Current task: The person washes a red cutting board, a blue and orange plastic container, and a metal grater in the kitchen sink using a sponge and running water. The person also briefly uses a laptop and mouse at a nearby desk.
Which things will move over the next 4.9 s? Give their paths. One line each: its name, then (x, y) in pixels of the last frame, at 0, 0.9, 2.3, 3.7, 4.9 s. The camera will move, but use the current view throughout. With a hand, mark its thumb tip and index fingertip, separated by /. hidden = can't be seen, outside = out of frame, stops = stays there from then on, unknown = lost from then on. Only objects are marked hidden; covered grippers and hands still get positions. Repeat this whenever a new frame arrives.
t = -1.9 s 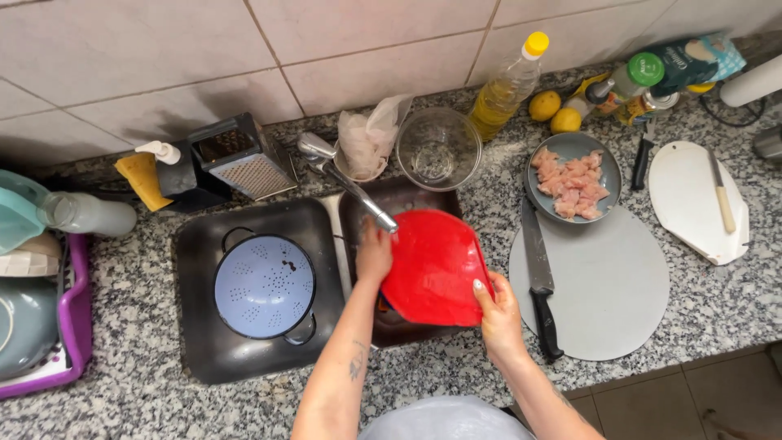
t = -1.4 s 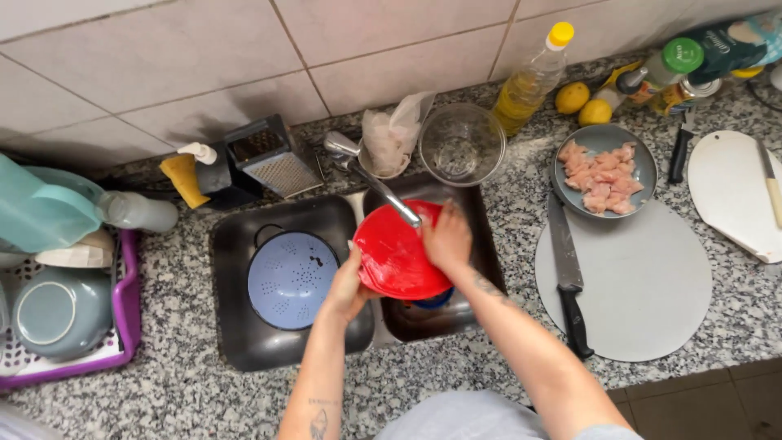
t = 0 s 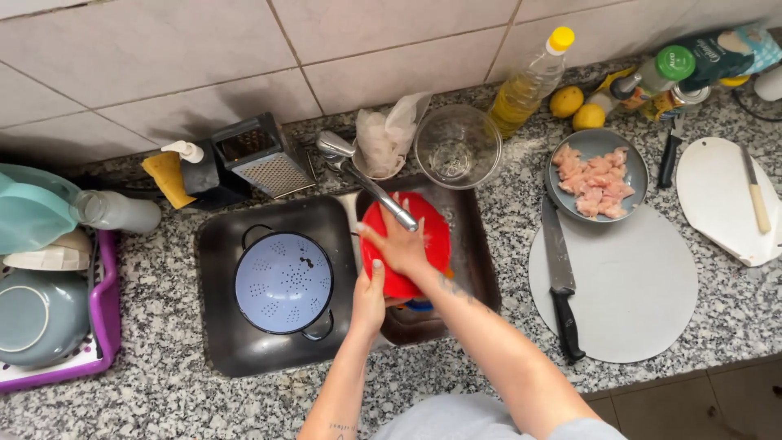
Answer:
red cutting board: (407, 244) (429, 262) (436, 249) (370, 230) (413, 273)
blue plastic strainer ring: (420, 302) (420, 302) (420, 302) (413, 278) (407, 254)
orange plastic juicer: (446, 276) hidden hidden (412, 282) (410, 229)
left hand: (376, 256)/(383, 251) (424, 223)/(416, 204) (416, 260)/(396, 244) (365, 247)/(356, 238) (425, 250)/(407, 221)
right hand: (361, 227)/(381, 196) (466, 244)/(462, 250) (486, 241)/(482, 245) (407, 257)/(407, 247) (425, 242)/(429, 243)

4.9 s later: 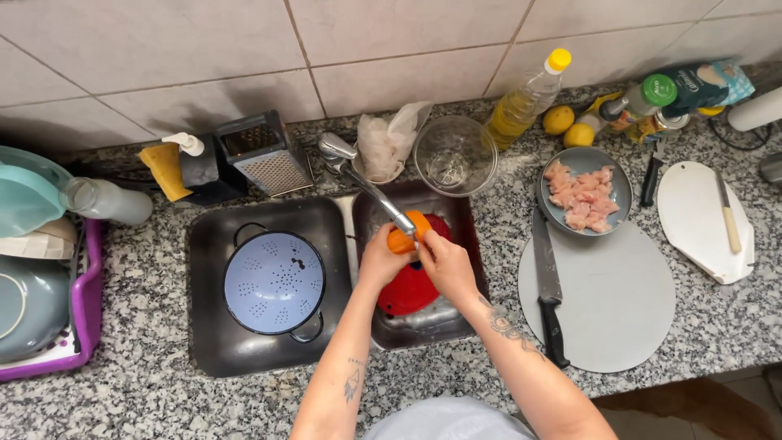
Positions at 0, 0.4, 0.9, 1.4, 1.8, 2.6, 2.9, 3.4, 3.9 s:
blue plastic strainer ring: (414, 253) (409, 246) (417, 260) (406, 246) (405, 261) (407, 254) (407, 256) (400, 240) (387, 244)
orange plastic juicer: (408, 233) (410, 240) (416, 253) (422, 287) stops
left hand: (420, 256)/(403, 227) (427, 256)/(400, 244) (398, 242)/(399, 234) (380, 240)/(379, 230) (383, 261)/(383, 250) (393, 218)/(409, 217) (383, 229)/(395, 226) (374, 206)/(374, 208) (423, 228)/(416, 202)
right hand: (421, 247)/(424, 249) (428, 242)/(432, 249) (442, 238)/(439, 242) (438, 236)/(430, 236) (423, 255)/(421, 246) (399, 222)/(401, 199) (394, 225)/(396, 198) (423, 231)/(415, 223) (419, 242)/(413, 237)

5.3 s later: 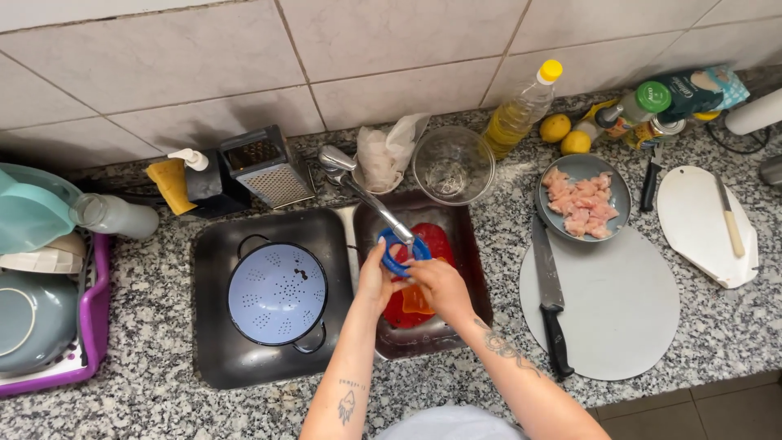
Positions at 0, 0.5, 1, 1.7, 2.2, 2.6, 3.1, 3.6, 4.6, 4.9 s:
blue plastic strainer ring: (403, 253) (407, 268) (398, 253) (420, 239) (388, 264) (408, 245) (361, 282) (360, 295) outside outside
orange plastic juicer: (418, 298) (418, 298) (418, 298) (418, 298) (418, 298) (418, 298) (390, 263) (371, 277) (385, 276) (377, 275)
left hand: (382, 238)/(395, 243) (405, 248)/(400, 241) (395, 246)/(390, 234) (421, 262)/(410, 248) (372, 268)/(365, 259) (388, 260)/(385, 248) (368, 290)/(350, 273) (376, 320)/(356, 291) (13, 314)/outside (192, 292)/(189, 272)
right hand: (414, 276)/(407, 269) (407, 247)/(416, 237) (409, 252)/(413, 238) (440, 241)/(436, 222) (407, 271)/(407, 259) (450, 238)/(442, 227) (397, 254)/(409, 250) (393, 252)/(391, 240) (423, 261)/(420, 257) (419, 255)/(413, 263)

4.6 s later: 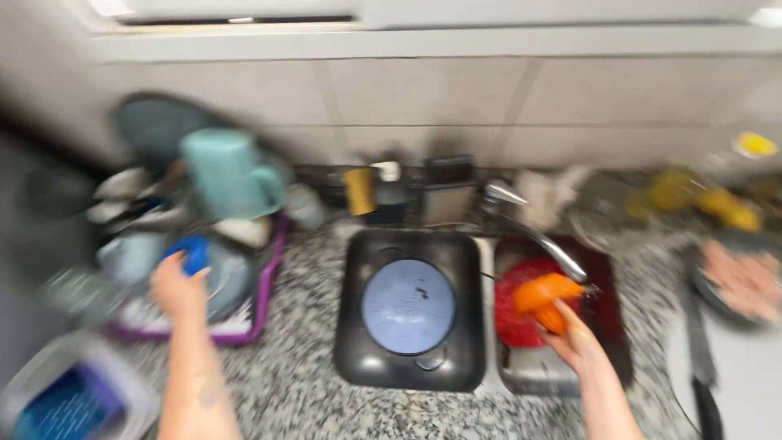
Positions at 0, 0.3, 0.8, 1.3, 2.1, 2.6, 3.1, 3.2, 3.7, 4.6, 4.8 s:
orange plastic juicer: (546, 301) (540, 301) (549, 284) (570, 285) (539, 296) (568, 309) (549, 325) (542, 335) (334, 303) (227, 261) (202, 252)
left hand: (207, 268)/(178, 252) (372, 277)/(371, 259) (531, 266)/(535, 269) (539, 266)/(546, 272) (535, 269)/(526, 281) (553, 285)/(545, 288) (544, 361)/(554, 340) (541, 361)/(541, 338) (322, 318)/(315, 290) unknown
right hand: (555, 300)/(548, 296) (556, 293)/(543, 300) (542, 299)/(542, 291) (568, 276)/(581, 279) (528, 308)/(533, 291) (582, 296)/(575, 295) (585, 360)/(584, 353) (575, 367)/(575, 357) (545, 360)/(546, 354) (567, 360)/(582, 352) (539, 348)/(547, 355)

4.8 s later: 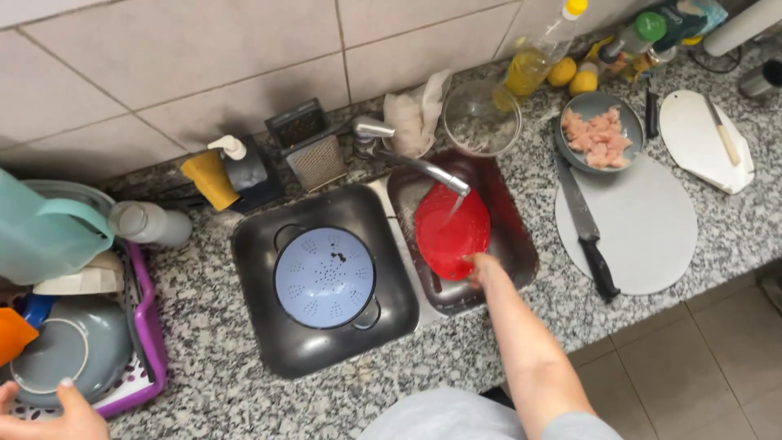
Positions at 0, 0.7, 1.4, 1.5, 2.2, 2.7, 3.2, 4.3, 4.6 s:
red cutting board: (452, 230) (501, 232) (454, 238) (444, 238) (443, 233) (440, 224) (425, 229) (486, 221) (476, 228)
right hand: (464, 257)/(472, 260) (536, 236)/(535, 225) (497, 239)/(493, 232) (490, 241)/(486, 234) (492, 214)/(485, 212) (443, 204)/(453, 189) (414, 222)/(422, 192) (525, 210)/(522, 197) (494, 226)/(495, 209)

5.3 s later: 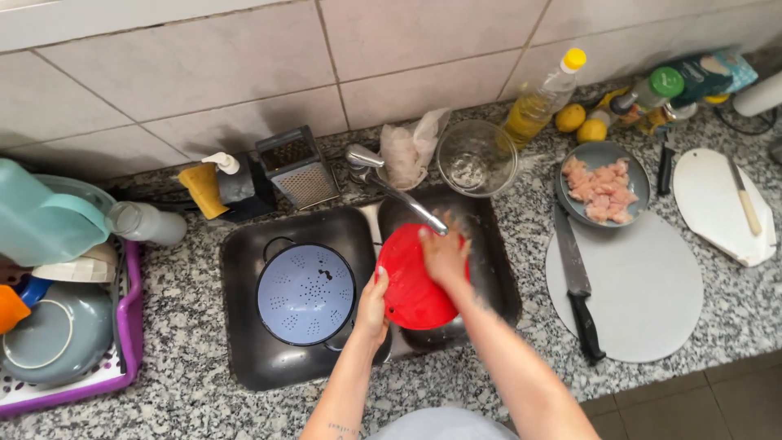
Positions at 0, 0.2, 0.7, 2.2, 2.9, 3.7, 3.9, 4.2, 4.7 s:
red cutting board: (422, 276) (421, 274) (392, 279) (288, 146) stops
metal box grater: (297, 167) (297, 167) (297, 167) (297, 167) (314, 220) (337, 282) (323, 309) (283, 364) (230, 402)
small metal sink strainer: hidden hidden (425, 271) hidden (434, 266) (429, 267) (426, 247) (438, 244) (440, 232)
left hand: (387, 264)/(397, 259) (378, 259)/(386, 254) (310, 265)/(353, 270) (302, 183)/(257, 155) (326, 240)/(273, 210) (344, 309)/(294, 277) (328, 334)/(274, 306) (286, 390)/(222, 372) (238, 431)/(176, 410)
right hand: (422, 234)/(437, 212) (384, 276)/(381, 246) (453, 298)/(440, 286) (356, 243)/(353, 244) (446, 268)/(439, 259) (426, 261)/(432, 258) (425, 236)/(418, 233) (438, 230)/(423, 225) (422, 244)/(433, 229)

